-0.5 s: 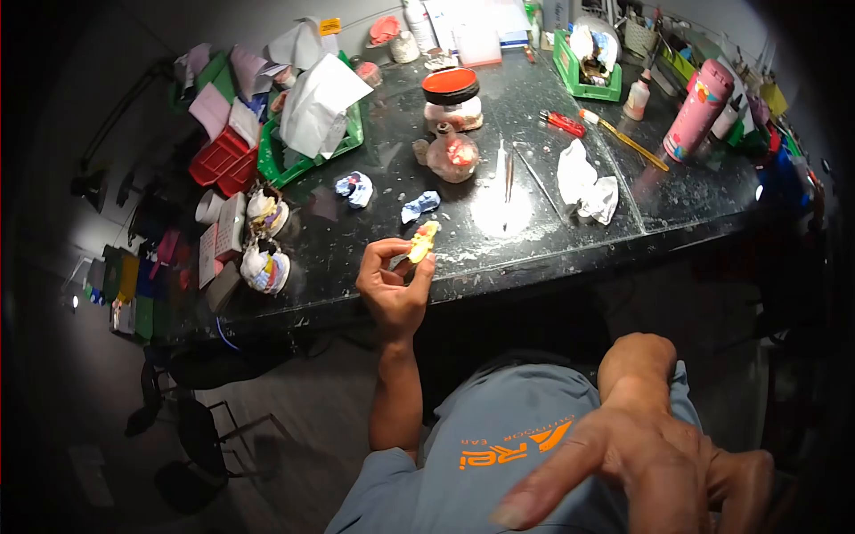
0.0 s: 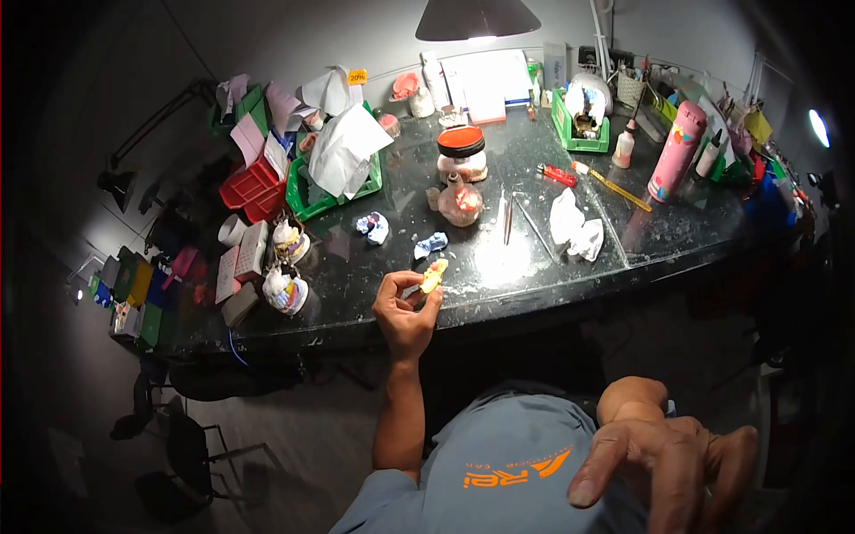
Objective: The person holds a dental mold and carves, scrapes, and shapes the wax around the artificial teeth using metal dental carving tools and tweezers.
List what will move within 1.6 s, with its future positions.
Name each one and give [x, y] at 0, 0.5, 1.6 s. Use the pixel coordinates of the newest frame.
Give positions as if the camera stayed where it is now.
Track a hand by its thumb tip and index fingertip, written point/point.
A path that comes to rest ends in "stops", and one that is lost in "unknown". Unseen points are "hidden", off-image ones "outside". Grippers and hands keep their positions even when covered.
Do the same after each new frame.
right hand: outside outside/[712, 511] outside

